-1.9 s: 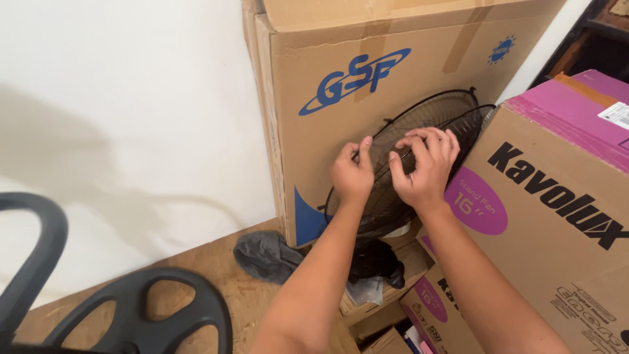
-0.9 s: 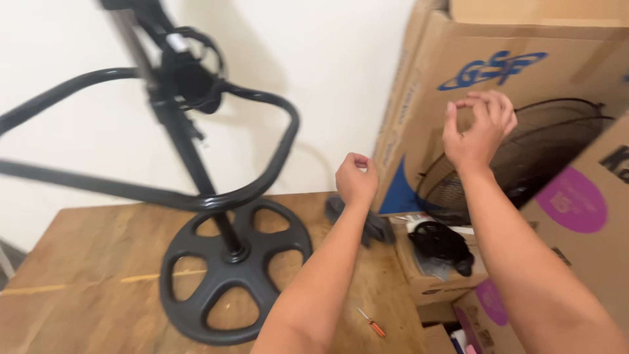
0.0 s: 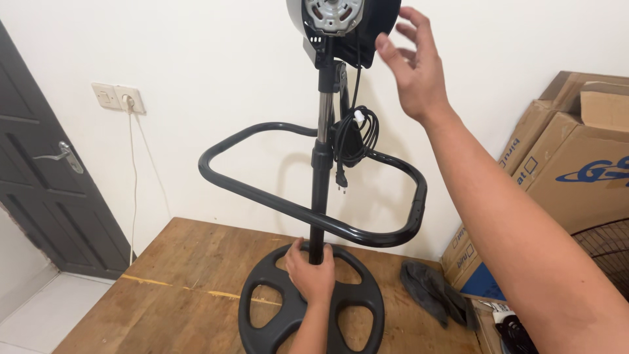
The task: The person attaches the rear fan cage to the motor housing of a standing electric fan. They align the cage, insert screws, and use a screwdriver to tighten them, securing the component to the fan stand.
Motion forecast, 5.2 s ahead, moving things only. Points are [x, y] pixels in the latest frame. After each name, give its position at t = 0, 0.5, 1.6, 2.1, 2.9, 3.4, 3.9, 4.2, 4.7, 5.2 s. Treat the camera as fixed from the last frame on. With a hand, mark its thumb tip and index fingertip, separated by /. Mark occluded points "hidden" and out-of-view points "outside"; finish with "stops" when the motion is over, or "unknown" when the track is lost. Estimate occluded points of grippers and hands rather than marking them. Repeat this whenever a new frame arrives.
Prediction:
round black slotted motor cover: [513, 332] [513, 332] [513, 332] [500, 303] [413, 291] [421, 299] [476, 287] [455, 266] [180, 148] [137, 41]
left hand: [327, 245]/[300, 238] [342, 243]/[308, 237] [465, 327]/[457, 305] [453, 324]/[445, 310] [401, 300]/[400, 297] [405, 329]/[394, 296] [489, 344]/[425, 232] outside/[416, 190] [282, 255]/[225, 56] [239, 146]/outside
right hand: [382, 42]/[403, 10] [400, 126]/[402, 117] [503, 327]/[496, 335] [492, 320]/[487, 324] [438, 324]/[428, 330] [457, 312]/[444, 305] [553, 323]/[512, 286] [540, 278]/[481, 278] [393, 161]/[357, 190] [347, 58]/[431, 35]

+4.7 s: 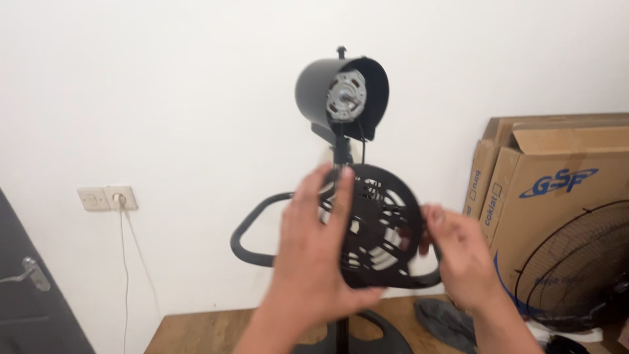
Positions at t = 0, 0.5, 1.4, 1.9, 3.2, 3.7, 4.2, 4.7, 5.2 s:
black fan stand with motor: [342, 157] [342, 157] [332, 230] [338, 222] [347, 221] stops
round black slotted motor cover: [369, 226] [284, 165] [278, 166] [327, 130] [357, 109] [352, 112] [344, 112] [344, 107] [348, 107]
left hand: [380, 287]/[346, 167] [304, 216]/[263, 122] [310, 210]/[256, 129] [352, 169]/[305, 91] [367, 153]/[357, 69] [359, 170]/[342, 78] [347, 144]/[286, 85] [298, 113]/[334, 110] [319, 110]/[323, 108]
right hand: [432, 205]/[406, 229] [360, 137]/[407, 112] [350, 130]/[387, 108] [411, 112]/[384, 111] [417, 104]/[368, 103] [364, 109]/[375, 96] [364, 117]/[380, 98] [362, 117]/[385, 86] [365, 115]/[390, 83]

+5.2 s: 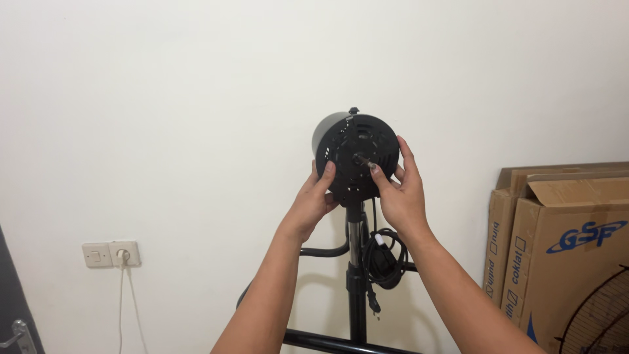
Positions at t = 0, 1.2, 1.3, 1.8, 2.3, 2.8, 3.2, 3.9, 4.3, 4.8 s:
left hand: [329, 161]/[332, 158] [337, 167]/[315, 156] [337, 167]/[315, 157] [334, 163]/[329, 181] [331, 164]/[330, 176] [333, 175]/[318, 174] [334, 177]/[305, 164] [338, 181]/[302, 159] [333, 174]/[305, 157] [330, 174]/[302, 159]
right hand: [375, 167]/[398, 137] [373, 168]/[395, 142] [374, 167]/[397, 142] [367, 166]/[395, 145] [400, 146]/[395, 157] [394, 146]/[370, 147] [390, 147]/[366, 159] [385, 146]/[366, 165] [385, 145]/[363, 164] [384, 133]/[367, 147]

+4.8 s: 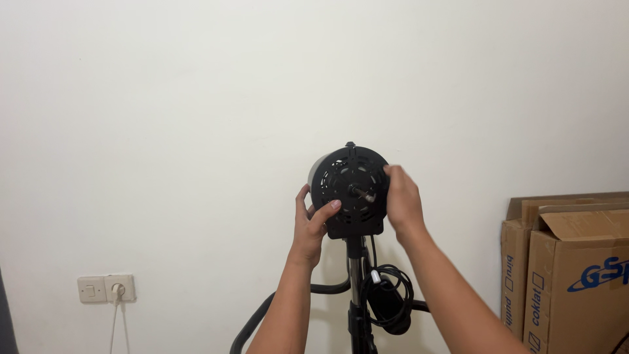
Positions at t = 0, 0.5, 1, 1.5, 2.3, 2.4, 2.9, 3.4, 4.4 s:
left hand: [336, 204]/[307, 187] [334, 200]/[307, 186] [343, 211]/[307, 186] [331, 196]/[306, 184] [339, 228]/[309, 185] [338, 226]/[308, 186] [339, 228]/[308, 188] [339, 228]/[309, 187] [331, 213]/[313, 194]
right hand: [391, 163]/[374, 176] [369, 149]/[367, 160] [369, 149]/[368, 164] [366, 145]/[367, 164] [375, 142]/[369, 163] [376, 144]/[369, 161] [368, 143]/[362, 165] [366, 141]/[357, 154] [356, 147]/[354, 164]

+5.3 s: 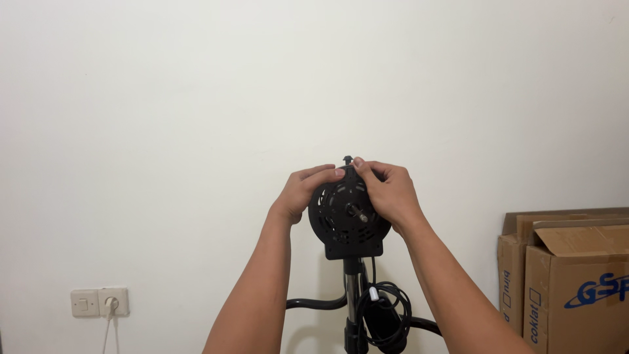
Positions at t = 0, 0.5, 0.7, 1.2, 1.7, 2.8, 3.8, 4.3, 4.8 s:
round black slotted motor cover: [350, 209] [351, 203] [351, 203] [350, 202] [351, 208] [355, 202] [364, 190] [364, 190] hidden
left hand: [337, 175]/[336, 171] [340, 164]/[340, 168] [339, 166]/[342, 166] [336, 162]/[339, 170] [342, 164]/[340, 173] [335, 246]/[307, 191] [355, 257]/[319, 235] outside outside
right hand: [356, 161]/[350, 172] [354, 156]/[355, 166] [357, 156]/[357, 161] [355, 152]/[353, 173] [357, 159]/[355, 177] [372, 242]/[385, 206] [375, 252]/[396, 216] [476, 292]/[471, 281] outside

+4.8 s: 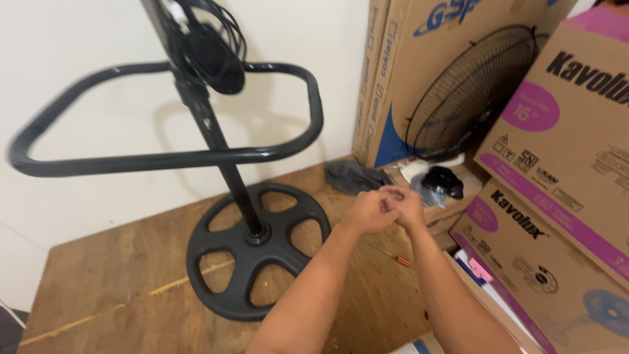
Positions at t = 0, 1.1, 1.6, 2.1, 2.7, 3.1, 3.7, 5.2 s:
orange-handled screwdriver: [397, 259] [365, 240] [310, 261] [220, 305] [210, 320] [210, 321] [190, 322] hidden
small metal screw: hidden hidden hidden hidden hidden hidden [223, 314] outside
left hand: [396, 214]/[389, 212] [367, 250]/[359, 247] [314, 275]/[311, 272] [220, 324]/[222, 318] [210, 333]/[212, 332] [210, 335]/[211, 335] [197, 323]/[197, 321] outside
right hand: [383, 196]/[382, 190] [362, 257]/[359, 257] [314, 286]/[312, 278] [256, 333]/[260, 316] [260, 326]/[259, 325] [259, 324]/[261, 322] [222, 316]/[229, 311] [98, 0]/outside

